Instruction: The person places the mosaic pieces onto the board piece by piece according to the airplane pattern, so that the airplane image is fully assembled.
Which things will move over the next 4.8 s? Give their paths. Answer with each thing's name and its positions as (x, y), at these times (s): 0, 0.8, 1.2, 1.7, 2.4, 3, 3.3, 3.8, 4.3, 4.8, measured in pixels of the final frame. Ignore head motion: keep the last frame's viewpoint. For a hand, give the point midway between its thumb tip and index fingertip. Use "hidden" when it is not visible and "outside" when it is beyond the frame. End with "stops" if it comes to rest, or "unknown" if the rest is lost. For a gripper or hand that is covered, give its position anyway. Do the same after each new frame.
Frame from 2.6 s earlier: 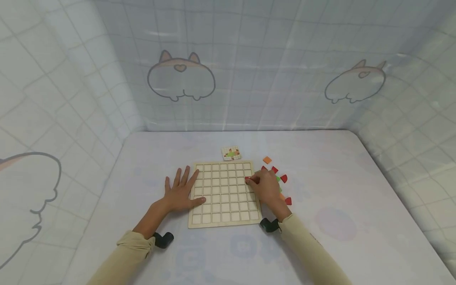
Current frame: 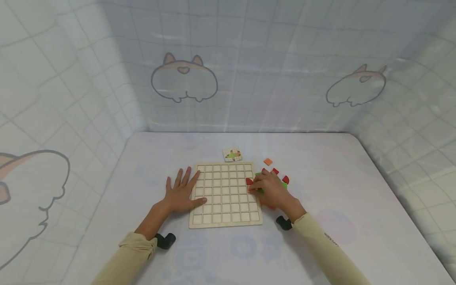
red quarter-circle tile: hidden (262, 188) (267, 186) (264, 188) (253, 195) stops
right hand: (245, 194) (254, 190) (255, 191) (253, 190) (247, 198) (244, 195) (244, 195) (243, 193) (258, 168) (262, 162)

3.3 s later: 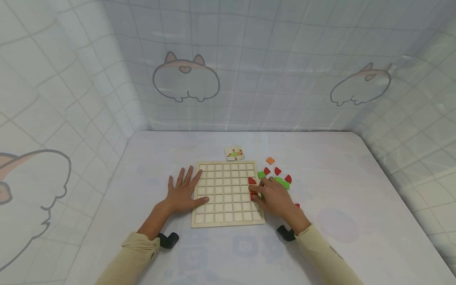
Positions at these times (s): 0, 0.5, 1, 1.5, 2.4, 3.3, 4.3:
orange square tile: (270, 161) (270, 161) (270, 160) (270, 160) (248, 180) (245, 189) (245, 189)
right hand: (245, 194) (245, 193) (260, 167) (264, 162) (240, 180) (247, 191) (265, 207)

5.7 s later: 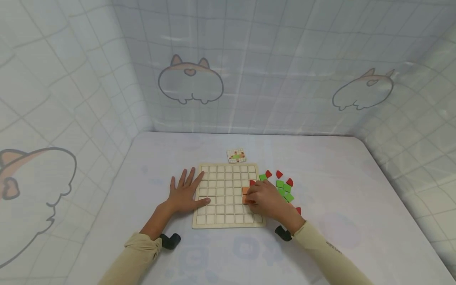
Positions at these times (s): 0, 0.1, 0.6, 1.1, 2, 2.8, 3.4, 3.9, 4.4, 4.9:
green square tile: hidden hidden hidden (266, 198) (239, 190) stops
green square tile: (263, 177) (263, 177) (263, 177) (263, 177) hidden hidden (265, 180) (254, 185) (239, 197) (238, 200)
right hand: (242, 205) (242, 205) (251, 198) (261, 202) (234, 194) (236, 192) (257, 183) (247, 189) (234, 201) (232, 202)

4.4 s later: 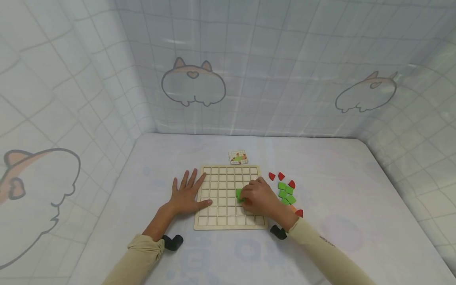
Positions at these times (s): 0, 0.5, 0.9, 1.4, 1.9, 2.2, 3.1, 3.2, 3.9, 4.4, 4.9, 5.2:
red quarter-circle tile: (271, 176) (271, 176) (271, 176) (270, 177) (269, 177) (256, 174) (231, 178) stops
right hand: (236, 203) (233, 203) (249, 188) (264, 182) (261, 179) (248, 176) (223, 178) (223, 178) (264, 191) (275, 216) (275, 212) (272, 218)

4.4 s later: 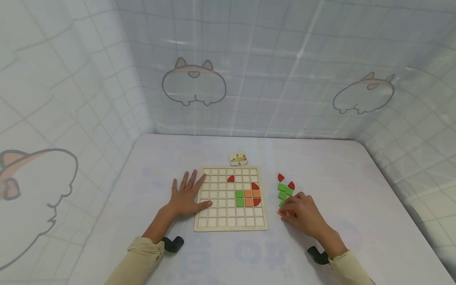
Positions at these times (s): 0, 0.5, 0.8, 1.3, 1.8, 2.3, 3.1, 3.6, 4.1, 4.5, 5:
orange square tile: (282, 213) (283, 212) (280, 213) (259, 194) (234, 186) stops
green square tile: (282, 188) (282, 188) (282, 188) (282, 188) (282, 188) (282, 188) (282, 188) (282, 188) (277, 185) (274, 184) (244, 188)
right hand: (275, 217) (276, 213) (273, 220) (252, 196) (226, 189) (224, 191) (240, 187) (269, 191) (271, 188) (266, 186) (234, 192)

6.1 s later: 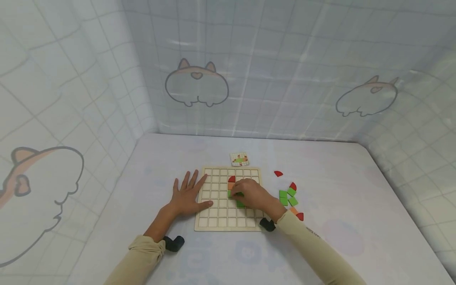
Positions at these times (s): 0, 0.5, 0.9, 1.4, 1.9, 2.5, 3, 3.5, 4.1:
green square tile: (283, 194) (283, 194) (284, 194) (285, 193) (276, 192) (235, 204) stops
right hand: (225, 200) (236, 199) (261, 200) (280, 198) (269, 196) (227, 206) (224, 207) (241, 211) (277, 213)

